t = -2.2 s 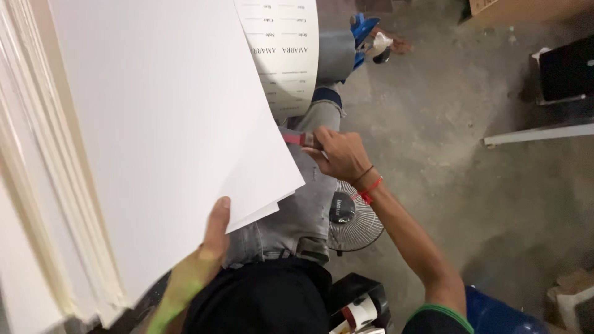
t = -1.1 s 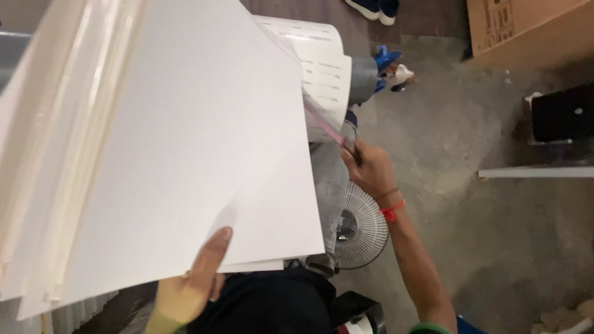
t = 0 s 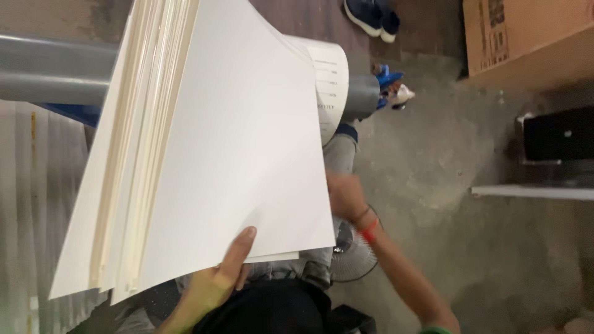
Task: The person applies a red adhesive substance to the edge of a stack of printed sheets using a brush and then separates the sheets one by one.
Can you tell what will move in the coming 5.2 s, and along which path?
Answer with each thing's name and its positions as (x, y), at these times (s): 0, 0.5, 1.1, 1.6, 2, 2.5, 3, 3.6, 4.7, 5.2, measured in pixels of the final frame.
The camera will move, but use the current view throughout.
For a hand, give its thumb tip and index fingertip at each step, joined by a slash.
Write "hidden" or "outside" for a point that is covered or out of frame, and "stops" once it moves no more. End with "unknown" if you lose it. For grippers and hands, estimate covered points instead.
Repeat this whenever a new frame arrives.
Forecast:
red-bladed knife with wooden handle: (379, 74) (403, 65) (288, 250) (260, 256) stops
stack of sheets with blank white backs: (213, 158) (207, 159) (229, 113) (278, 109) (448, 138) hidden hidden hidden hidden hidden
stack of printed AMARRA label sheets: hidden hidden (216, 222) (216, 222) (231, 135) (225, 156) (191, 120) (127, 170) (185, 154) (129, 171)
left hand: (250, 235)/(251, 247) (236, 232)/(238, 249) (256, 185)/(257, 210) (306, 226)/(304, 209) (161, 154)/(150, 143) (170, 137)/(170, 129) (117, 168)/(68, 113) outside (155, 195)/(76, 158) (118, 152)/(65, 155)
right hand: (315, 182)/(322, 176) (394, 76)/(406, 90) (302, 272)/(302, 248) (343, 176)/(324, 165) (364, 228)/(386, 195) (314, 158)/(316, 145) (314, 157)/(317, 135) (311, 139)/(280, 122) (262, 159)/(279, 129) (204, 201)/(224, 187)

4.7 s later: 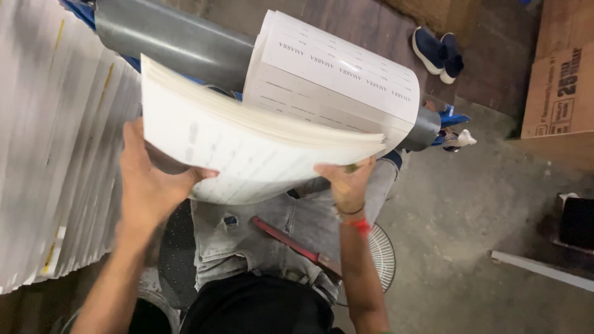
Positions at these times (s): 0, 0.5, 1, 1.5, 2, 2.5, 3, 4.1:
stack of printed AMARRA label sheets: (255, 144) (204, 146) (208, 148) (194, 162) (191, 153) (201, 147) (234, 129) (213, 163)
left hand: (216, 173)/(165, 123) (196, 127)/(155, 118) (193, 117)/(177, 102) (187, 143)/(171, 120) (180, 133)/(156, 115) (185, 120)/(150, 108) (171, 177)/(186, 162) (163, 205)/(144, 175)
right hand: (318, 167)/(341, 143) (254, 191)/(276, 183) (281, 248)/(297, 198) (213, 237)/(230, 170) (208, 183)/(217, 133) (202, 141)/(208, 101) (300, 140)/(305, 109) (276, 170)/(282, 153)

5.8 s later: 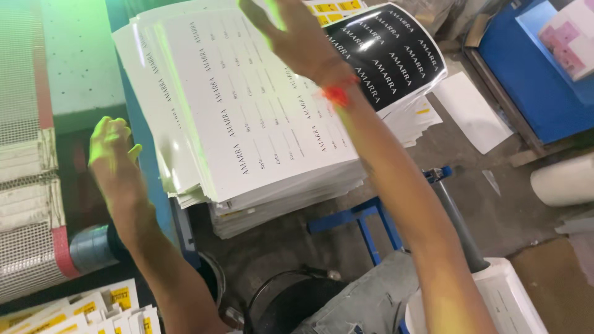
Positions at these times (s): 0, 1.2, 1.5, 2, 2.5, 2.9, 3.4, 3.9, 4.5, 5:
roll of glossy printed sheets: (483, 302) (483, 302) (483, 302) outside outside outside outside outside outside outside
left hand: (120, 140)/(123, 122) (334, 144)/(323, 135) (424, 269)/(421, 262) (470, 330)/(468, 313) outside outside outside outside/(482, 330) (454, 325)/(478, 331) outside

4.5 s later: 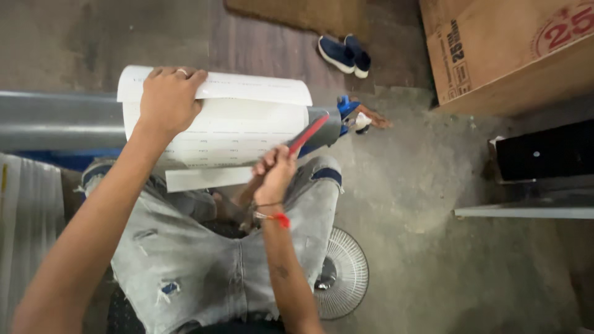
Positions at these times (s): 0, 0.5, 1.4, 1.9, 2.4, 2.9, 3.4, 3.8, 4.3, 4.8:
red-bladed knife with wooden handle: (281, 158) (305, 145) (302, 194) (290, 185) (257, 183) (232, 197) (293, 157) (243, 189) (287, 159) (286, 163)
roll of glossy printed sheets: (219, 122) (222, 114) (216, 115) (223, 116) (221, 115) (214, 110) (222, 120) (218, 113) (228, 123) (219, 124)
bundle of glossy printed AMARRA sheets: hidden hidden hidden hidden hidden hidden (218, 84) (216, 104) (222, 90) (200, 81)
left hand: (196, 100)/(204, 77) (205, 116)/(208, 78) (220, 130)/(219, 82) (204, 110)/(213, 79) (218, 132)/(212, 87) (218, 152)/(216, 104) (206, 100)/(211, 71) (208, 132)/(211, 96) (202, 109)/(208, 79) (186, 92)/(185, 75)
right hand: (281, 142)/(269, 150) (304, 142)/(302, 151) (308, 194)/(313, 199) (291, 184)/(286, 187) (256, 175)/(251, 183) (235, 182)/(230, 190) (299, 147)/(292, 151) (243, 166)/(242, 174) (284, 143)/(277, 149) (289, 146)/(283, 152)

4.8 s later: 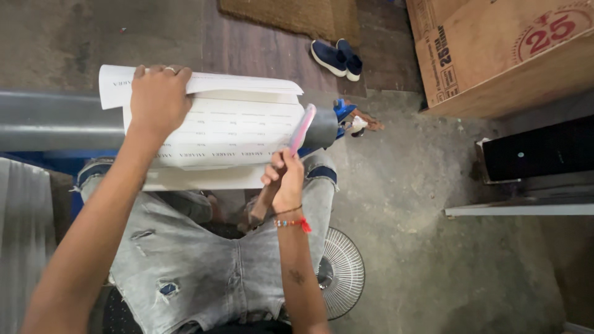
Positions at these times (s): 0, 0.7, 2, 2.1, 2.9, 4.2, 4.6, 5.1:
red-bladed knife with wooden handle: (285, 162) (291, 158) (249, 172) (229, 182) (249, 172) (263, 183) (297, 157) (281, 163)
bundle of glossy printed AMARRA sheets: (200, 83) (206, 88) (219, 102) (216, 105) (214, 95) (214, 96) (210, 98) (208, 83)
left hand: (186, 94)/(184, 78) (191, 104)/(189, 76) (202, 122)/(203, 93) (201, 129)/(199, 96) (211, 123)/(203, 81) (201, 116)/(194, 86) (199, 124)/(197, 91) (191, 92)/(189, 75)
right hand: (287, 146)/(281, 152) (285, 143)/(279, 148) (262, 148)/(253, 159) (247, 156)/(239, 170) (251, 151)/(244, 162) (255, 162)/(250, 172) (291, 142)/(286, 149) (276, 156)/(273, 163)

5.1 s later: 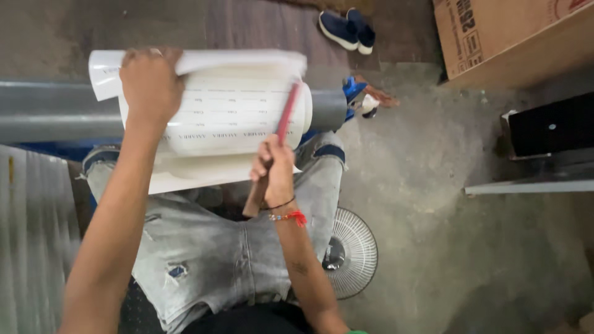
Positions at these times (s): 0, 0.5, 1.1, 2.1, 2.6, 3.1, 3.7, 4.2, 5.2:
red-bladed knife with wooden handle: (276, 148) (227, 182) (234, 167) (252, 188) (272, 267) stops
roll of glossy printed sheets: (219, 116) (240, 120) (233, 125) (234, 134) (121, 49) stops
bundle of glossy printed AMARRA sheets: (197, 65) (190, 95) (188, 87) (182, 94) (177, 112) (190, 142) (197, 160) (178, 158) (205, 152)
left hand: (178, 76)/(175, 56) (185, 125)/(179, 87) (189, 124)/(175, 85) (167, 121)/(173, 91) (162, 160)/(174, 128) (169, 233)/(121, 198) (70, 233)/(104, 207) (85, 245)/(98, 244) (82, 235)/(78, 218)
right hand: (274, 140)/(270, 148) (225, 159)/(222, 171) (241, 145)/(239, 157) (252, 182)/(252, 192) (308, 199)/(293, 203) (292, 200)/(287, 190) (266, 210)/(261, 190) (298, 185)/(285, 172) (369, 170)/(365, 146)

